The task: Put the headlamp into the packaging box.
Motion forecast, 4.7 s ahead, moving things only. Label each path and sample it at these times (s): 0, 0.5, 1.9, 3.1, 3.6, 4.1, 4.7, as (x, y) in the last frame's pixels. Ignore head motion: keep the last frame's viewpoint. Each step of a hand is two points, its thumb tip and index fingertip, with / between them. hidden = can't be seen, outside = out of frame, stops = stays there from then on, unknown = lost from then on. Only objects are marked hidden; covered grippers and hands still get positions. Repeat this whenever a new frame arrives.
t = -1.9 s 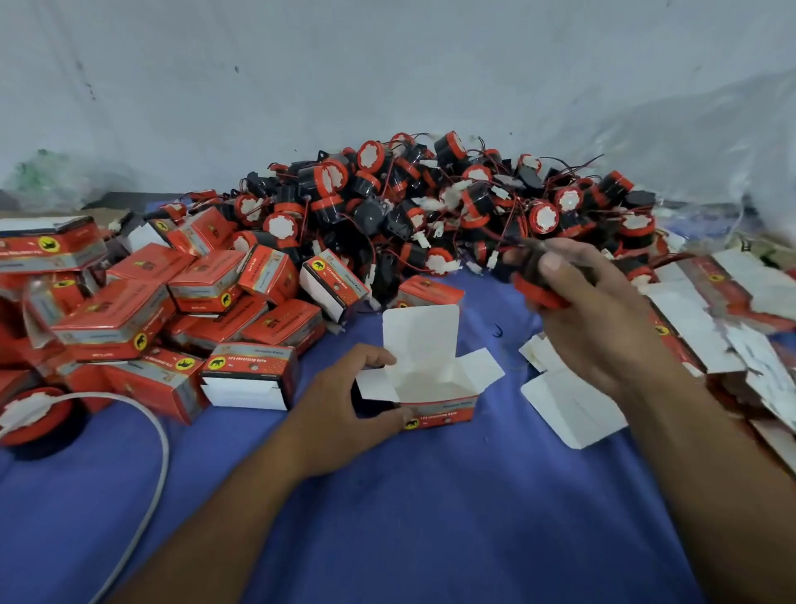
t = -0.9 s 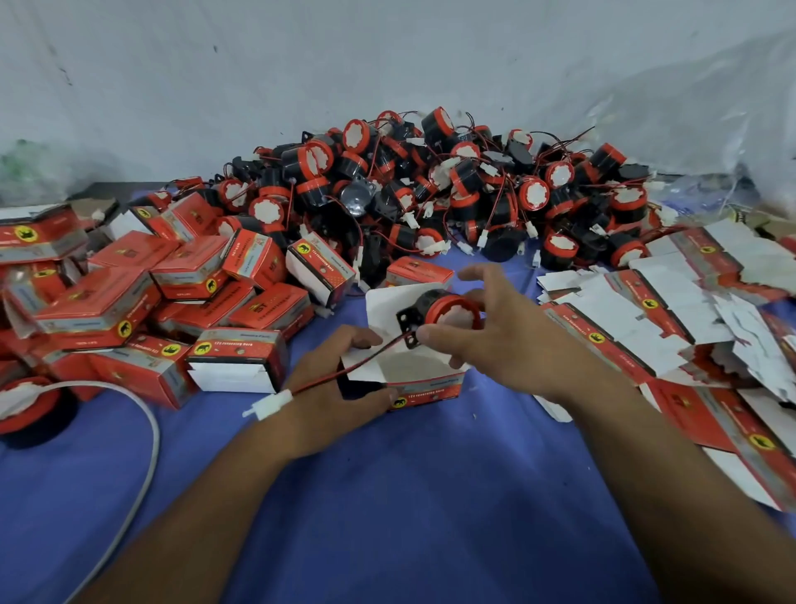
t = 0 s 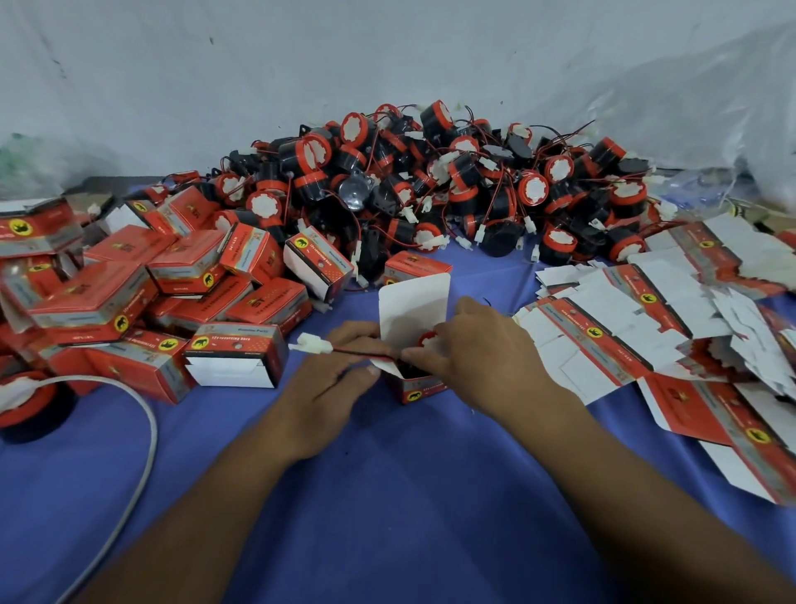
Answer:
red packaging box: (417, 374) (427, 382) (422, 394) (430, 381) (425, 376) (423, 372) (421, 369)
black and red headlamp with wire: (425, 352) (436, 367) (436, 367) (436, 367) hidden hidden hidden
left hand: (374, 364)/(404, 355) (396, 343)/(421, 319) (406, 376)/(400, 357) (406, 370)/(402, 358) (390, 371)/(403, 344) (405, 372)/(404, 338) (393, 367)/(400, 337)
right hand: (399, 342)/(445, 346) (395, 319)/(388, 314) (416, 391)/(427, 406) (446, 338)/(452, 327) (431, 366)/(408, 340) (429, 373)/(409, 338) (423, 364)/(401, 342)

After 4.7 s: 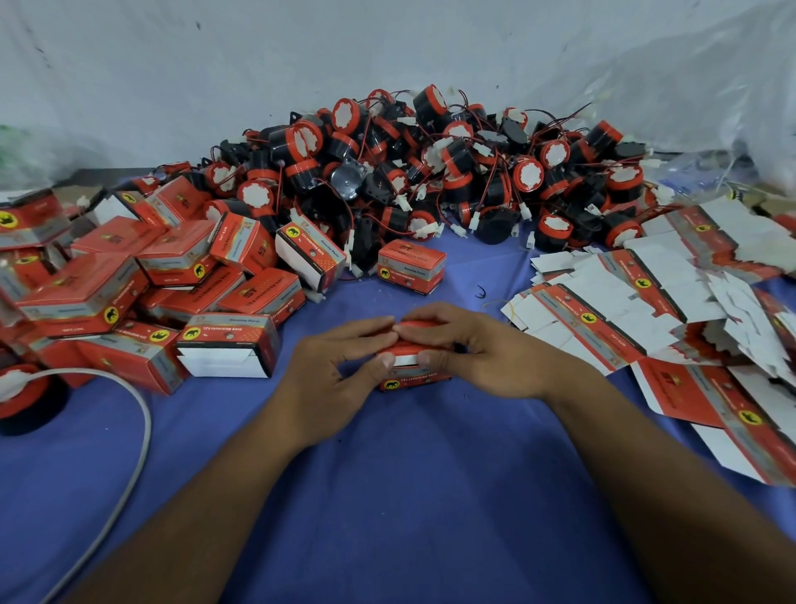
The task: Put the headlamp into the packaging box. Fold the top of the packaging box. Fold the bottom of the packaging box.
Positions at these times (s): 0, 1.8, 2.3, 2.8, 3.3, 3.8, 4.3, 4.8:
red packaging box: (413, 356) (383, 278) (123, 166) (107, 200) stops
red packaging box: (308, 253) (316, 243) (216, 232) (46, 213) stops
red packaging box: (412, 265) (392, 249) (164, 142) (189, 183) stops
red packaging box: (582, 328) (582, 328) (582, 328) (587, 328) (555, 286) (420, 281) (365, 275) (388, 287)
left hand: (386, 355)/(393, 325) (334, 270)/(309, 213) unknown
right hand: (416, 352)/(394, 331) (378, 293)/(391, 260) (106, 171)/(150, 143) (520, 323)/(542, 283) (565, 205)/(578, 208) (444, 265)/(480, 240) (385, 307)/(367, 290) (419, 288)/(442, 217)

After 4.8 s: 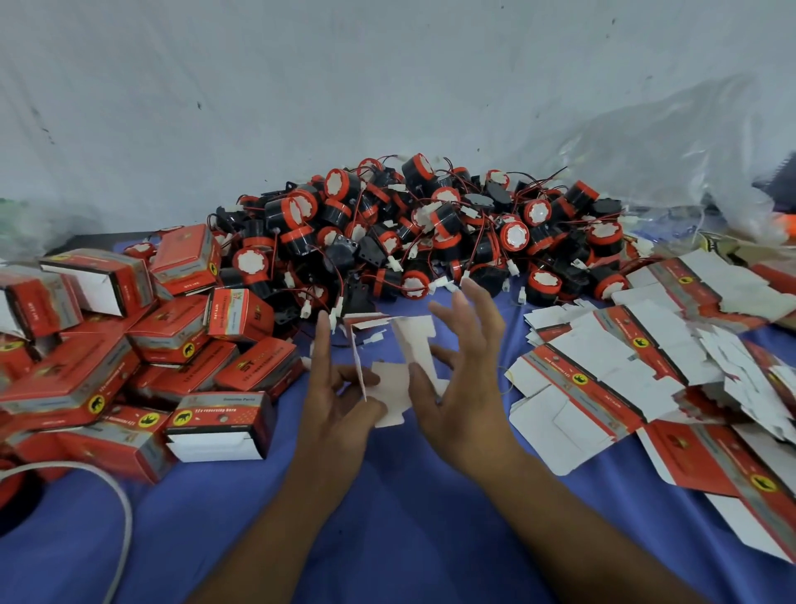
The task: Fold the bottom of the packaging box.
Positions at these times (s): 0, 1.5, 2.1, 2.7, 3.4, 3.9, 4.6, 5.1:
red packaging box: (388, 365) (416, 380) (383, 373) (398, 373) (399, 383) (388, 385) (382, 364) (420, 373)
left hand: (376, 401)/(328, 311) (393, 385)/(406, 367) (369, 372)/(386, 353) (369, 382)/(377, 339) (391, 382)/(393, 363) (377, 377)/(384, 354) (372, 368)/(358, 354) (426, 409)/(373, 334)
right hand: (418, 359)/(438, 293) (417, 353)/(421, 327) (391, 370)/(403, 332) (397, 394)/(411, 339) (406, 360)/(398, 340) (412, 387)/(403, 357) (398, 370)/(400, 320) (412, 373)/(417, 333)

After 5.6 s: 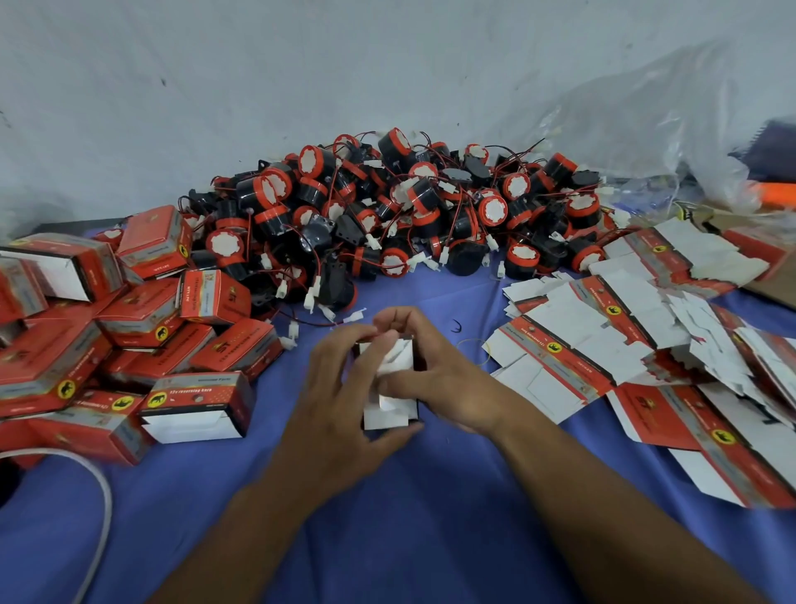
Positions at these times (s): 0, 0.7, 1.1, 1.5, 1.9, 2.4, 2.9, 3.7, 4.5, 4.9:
red packaging box: (387, 382) (372, 374) (370, 372) (379, 366) (387, 367) (381, 368) (375, 367) (379, 363) (388, 378) (367, 366)
left hand: (419, 407)/(389, 330) (393, 386)/(357, 327) (394, 388)/(356, 325) (400, 393)/(357, 319) (391, 393)/(361, 324) (395, 396)/(360, 322) (389, 396)/(352, 327) (382, 395)/(362, 317) (379, 389)/(361, 366) (368, 385)/(345, 358)
right hand: (373, 382)/(369, 325) (367, 362)/(359, 313) (356, 369)/(355, 307) (371, 361)/(365, 304) (383, 357)/(377, 308) (368, 367)/(380, 288) (365, 367)/(369, 295) (391, 393)/(364, 307) (394, 317)/(424, 350) (347, 262)/(363, 277)

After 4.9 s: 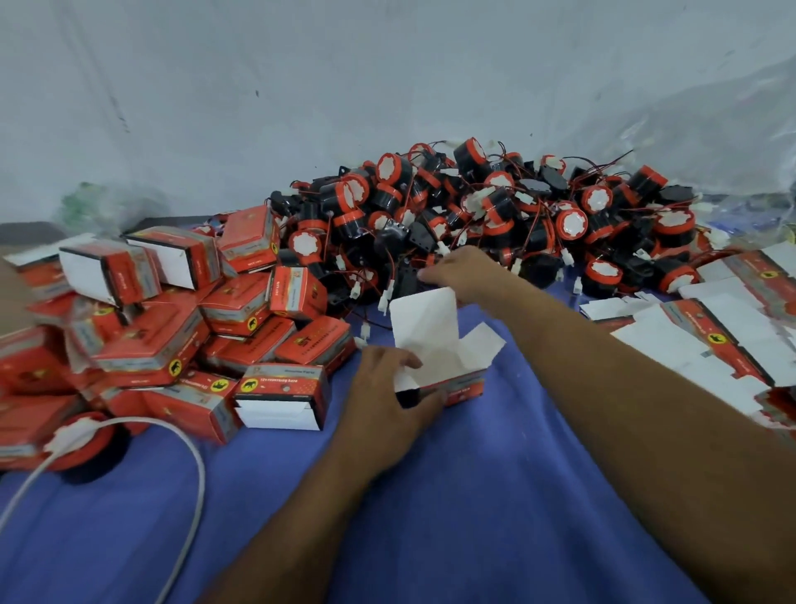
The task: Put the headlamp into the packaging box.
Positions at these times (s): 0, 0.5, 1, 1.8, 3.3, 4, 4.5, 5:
red packaging box: (444, 374) (452, 385) (472, 396) (457, 396) (439, 400) (455, 397) (465, 402) (461, 396)
black and red headlamp with wire: (410, 279) (433, 276) (539, 297) (461, 363) hidden hidden hidden (466, 382)
left hand: (443, 393)/(422, 364) (455, 402)/(431, 359) (461, 411)/(440, 361) (422, 369)/(440, 355) (421, 366)/(392, 343) (412, 389)/(408, 345) (438, 375)/(444, 366) (426, 378)/(413, 341)
right hand: (425, 268)/(439, 284) (425, 289)/(428, 278) (541, 291)/(533, 255) (456, 385)/(450, 374) (439, 367)/(428, 346) (441, 367)/(432, 369) (458, 393)/(455, 422) (489, 343)/(485, 359)

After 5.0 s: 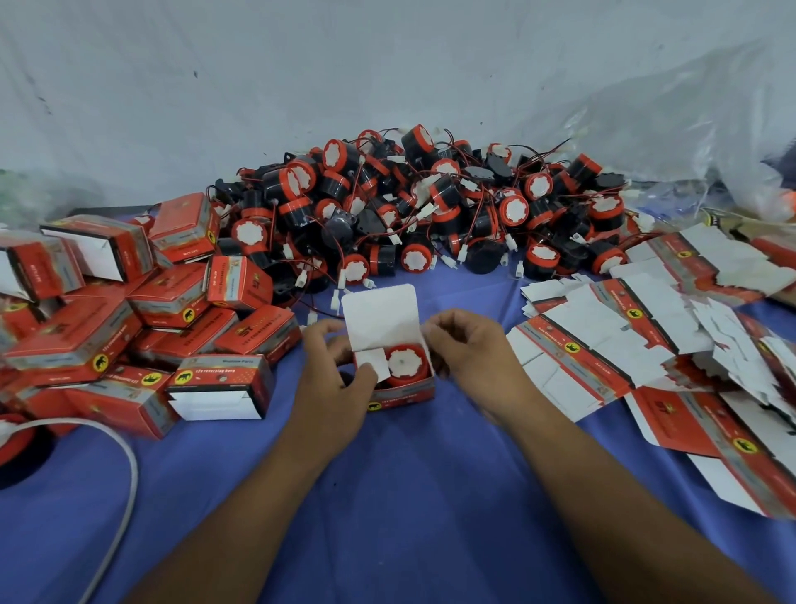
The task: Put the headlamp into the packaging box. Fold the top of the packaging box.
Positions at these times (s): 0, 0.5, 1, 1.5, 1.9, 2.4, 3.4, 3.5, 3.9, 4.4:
red packaging box: (393, 376) (391, 378) (394, 371) (394, 371) (398, 360) (388, 350) (194, 327) stops
flat red and white packaging box: (570, 357) (570, 357) (570, 357) (570, 357) (570, 357) (570, 357) (570, 357) (578, 363) (574, 348) (420, 338)
left hand: (367, 362)/(352, 326) (362, 366)/(380, 348) (387, 367)/(391, 341) (375, 360)/(380, 334) (386, 384)/(384, 331) (385, 367)/(371, 327) (330, 340)/(320, 339) (389, 386)/(380, 393) (387, 386)/(384, 393) (389, 354)/(357, 307)
right hand: (426, 325)/(424, 340) (388, 374)/(377, 349) (394, 378)/(392, 347) (401, 366)/(387, 337) (398, 385)/(384, 337) (395, 362)/(393, 325) (515, 340)/(562, 304) (519, 350)/(568, 316) (569, 295)/(598, 283) (446, 298)/(442, 290)

